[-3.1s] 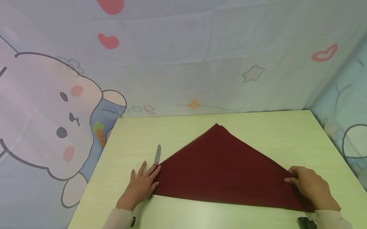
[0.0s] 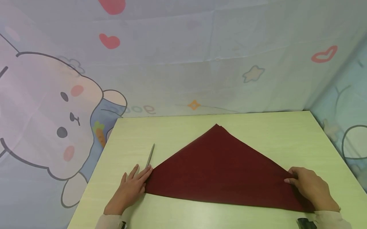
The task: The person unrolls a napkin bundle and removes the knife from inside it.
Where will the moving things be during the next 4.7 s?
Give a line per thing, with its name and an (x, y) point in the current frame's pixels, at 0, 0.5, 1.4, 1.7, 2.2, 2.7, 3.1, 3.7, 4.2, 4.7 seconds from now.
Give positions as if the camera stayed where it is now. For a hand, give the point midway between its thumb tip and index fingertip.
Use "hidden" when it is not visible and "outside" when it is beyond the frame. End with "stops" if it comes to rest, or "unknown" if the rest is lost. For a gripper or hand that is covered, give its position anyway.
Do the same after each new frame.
left hand: (149, 172) (143, 172) (144, 172) (145, 168) (145, 162) (142, 169) (142, 169) (142, 169) (144, 165) (155, 158)
right hand: (278, 176) (278, 176) (279, 176) (281, 177) (284, 179) stops

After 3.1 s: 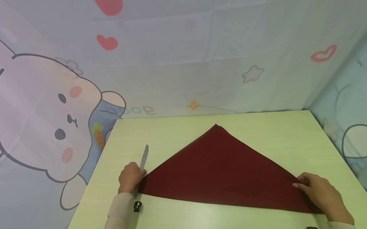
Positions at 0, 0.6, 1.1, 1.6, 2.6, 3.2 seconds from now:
silver table knife: (141, 170) (141, 170) (142, 169) (152, 163) (190, 152) (210, 149)
left hand: (142, 170) (142, 170) (144, 166) (155, 159) (189, 149) (209, 147)

